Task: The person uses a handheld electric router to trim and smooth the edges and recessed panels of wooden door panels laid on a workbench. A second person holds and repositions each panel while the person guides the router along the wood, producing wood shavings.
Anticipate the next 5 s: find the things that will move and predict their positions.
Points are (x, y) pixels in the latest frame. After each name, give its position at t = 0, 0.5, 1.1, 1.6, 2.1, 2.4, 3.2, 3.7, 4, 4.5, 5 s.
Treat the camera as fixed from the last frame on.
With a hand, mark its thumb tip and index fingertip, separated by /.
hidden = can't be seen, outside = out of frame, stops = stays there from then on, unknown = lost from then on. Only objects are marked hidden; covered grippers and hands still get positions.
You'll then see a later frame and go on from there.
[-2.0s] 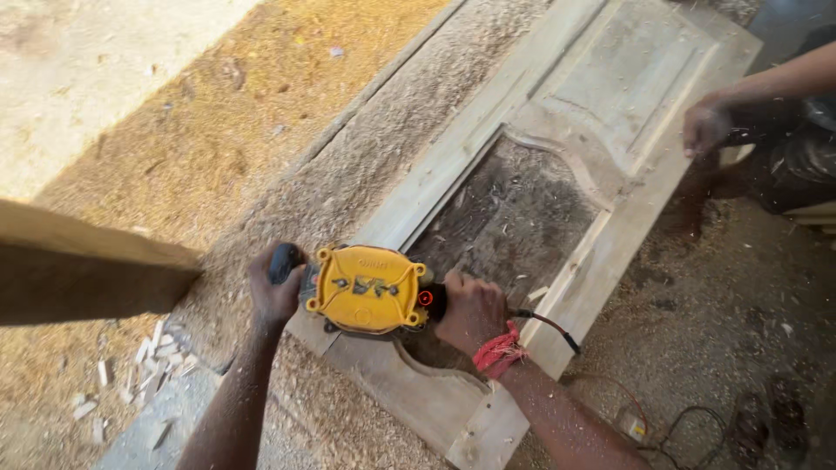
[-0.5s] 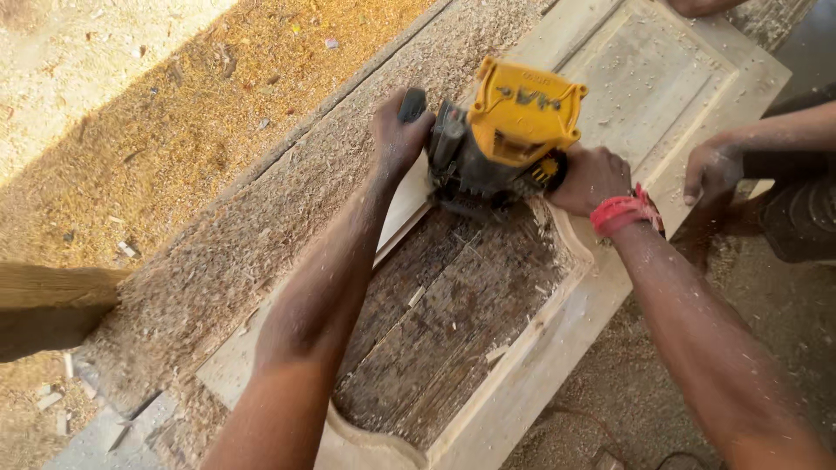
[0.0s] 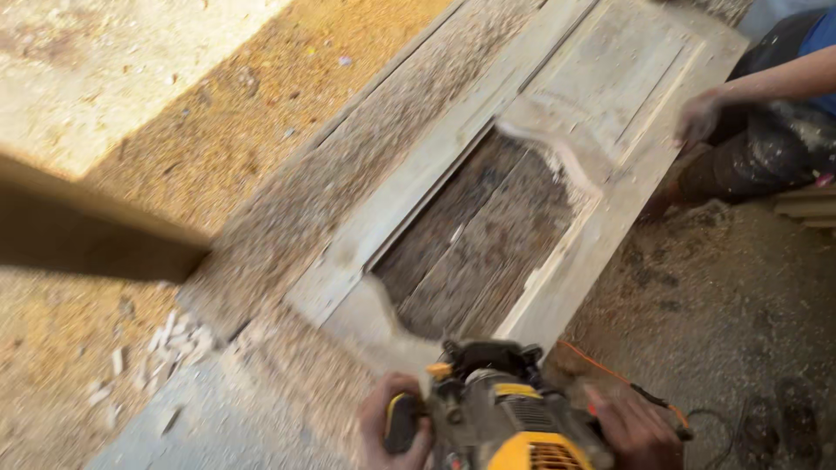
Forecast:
yellow and black electric router: (512, 418) outside outside outside outside outside outside outside outside outside outside
left hand: (423, 414)/(417, 393) outside outside outside outside outside outside outside outside outside outside
right hand: (599, 417)/(592, 382) outside outside outside outside outside outside outside outside outside outside

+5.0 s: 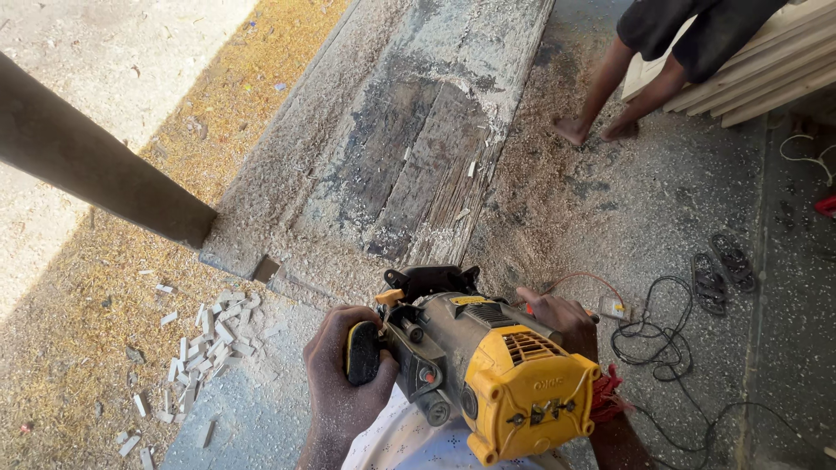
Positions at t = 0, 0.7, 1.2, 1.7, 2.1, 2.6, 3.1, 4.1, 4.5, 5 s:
yellow and black electric router: (479, 355) (483, 357) (485, 360) (487, 360) (489, 360) (486, 356) (476, 346) (462, 132) (412, 66) (418, 54)
left hand: (382, 352)/(376, 321) (386, 357)/(380, 322) (385, 360)/(378, 328) (382, 363)/(376, 329) (382, 366)/(373, 331) (378, 360)/(370, 326) (375, 345)/(368, 313) (398, 114)/(393, 103) (372, 52)/(370, 50) (370, 47)/(368, 46)
right hand: (516, 324)/(511, 300) (515, 329)/(519, 296) (516, 324)/(517, 295) (514, 328)/(517, 296) (515, 326)/(519, 294) (513, 324)/(516, 290) (513, 319)/(517, 283) (502, 147)/(505, 118) (456, 82)/(465, 61) (454, 67)/(459, 55)

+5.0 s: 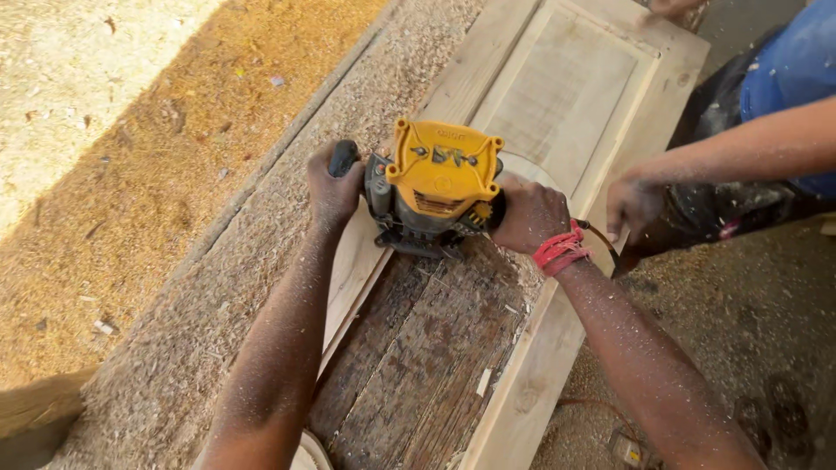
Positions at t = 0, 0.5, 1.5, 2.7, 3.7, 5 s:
yellow and black electric router: (434, 183) (442, 161) (549, 214) (527, 373) outside (262, 389)
left hand: (360, 162)/(358, 154) (369, 132)/(367, 125) (481, 178)/(472, 175) (452, 338)/(442, 326) (345, 469)/(338, 448) (175, 374)/(175, 359)
right hand: (487, 214)/(499, 193) (491, 203)/(513, 191) (590, 258)/(607, 240) (567, 414)/(586, 388) outside (350, 395)/(365, 386)

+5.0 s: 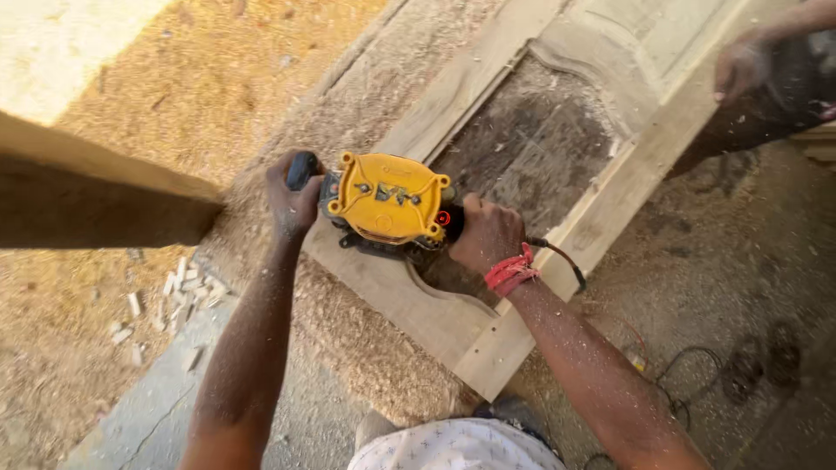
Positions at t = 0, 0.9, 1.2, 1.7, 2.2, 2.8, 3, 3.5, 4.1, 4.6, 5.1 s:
yellow and black electric router: (385, 202) (518, 53) outside (553, 161) outside outside outside outside outside outside outside
left hand: (320, 172)/(317, 163) (455, 13)/(452, 7) outside (489, 118)/(486, 103) (461, 459)/(466, 426) outside outside outside outside outside outside
right hand: (453, 224)/(469, 216) (561, 97)/(573, 80) (593, 55)/(610, 41) (594, 182)/(613, 166) (590, 441)/(608, 412) outside outside outside outside outside outside/(581, 464)

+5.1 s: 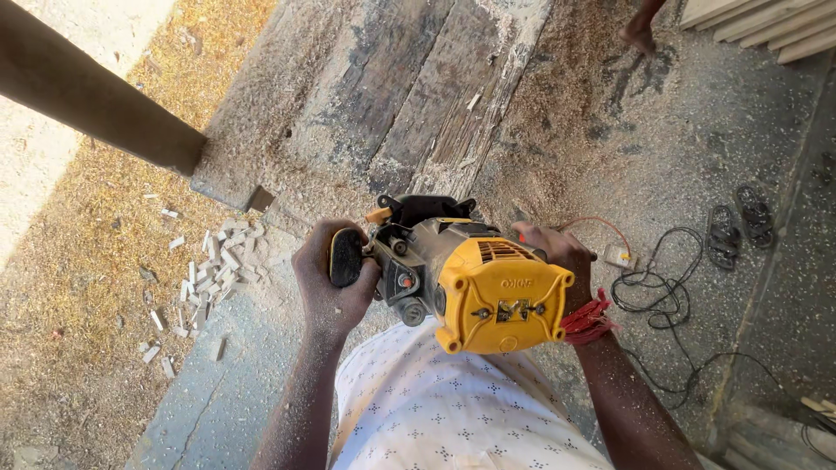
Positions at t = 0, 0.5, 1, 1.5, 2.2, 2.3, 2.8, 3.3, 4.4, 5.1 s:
yellow and black electric router: (468, 278) (461, 280) (439, 283) (447, 284) (455, 274) (453, 274) (453, 275) (451, 275) (453, 270) (443, 263)
left hand: (364, 259)/(359, 235) (358, 263)/(352, 240) (350, 265)/(344, 243) (356, 263)/(348, 240) (355, 261)/(349, 240) (354, 262)/(348, 240) (354, 261)/(348, 238) (352, 262)/(347, 240) (346, 255)/(340, 232) (340, 248)/(333, 226)
right hand: (506, 254)/(519, 224) (498, 254)/(509, 226) (488, 264)/(504, 232) (496, 267)/(510, 227) (498, 257)/(504, 220) (498, 257)/(504, 219) (496, 256)/(503, 216) (494, 258)/(503, 216) (491, 248)/(502, 206) (485, 243)/(492, 204)

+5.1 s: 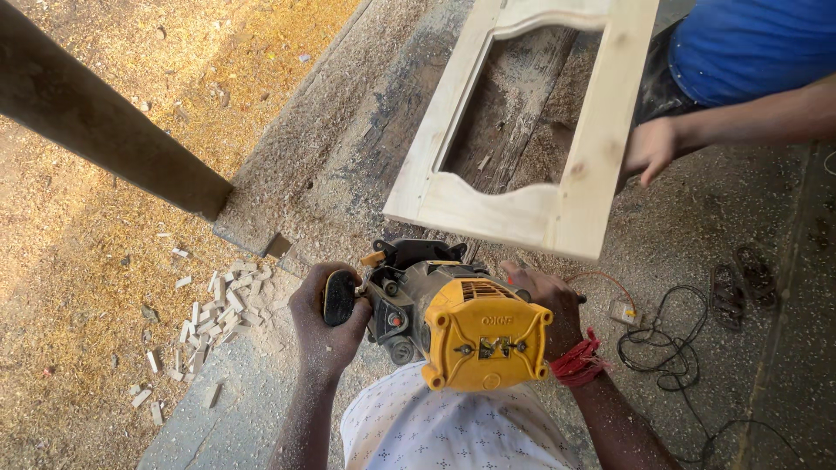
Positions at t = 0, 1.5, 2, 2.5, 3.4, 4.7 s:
yellow and black electric router: (457, 317) (453, 54) (451, 37) (450, 25) (489, 33) (541, 90)
left hand: (359, 299)/(355, 278) (406, 32)/(402, 28) (403, 23)/(400, 21) (403, 9)/(400, 10) (444, 10)/(442, 10) (496, 62)/(493, 55)
right hand: (497, 299)/(504, 261) (489, 76)/(504, 61) (490, 58)/(501, 50) (483, 55)/(501, 46) (522, 61)/(536, 53) (566, 120)/(582, 109)

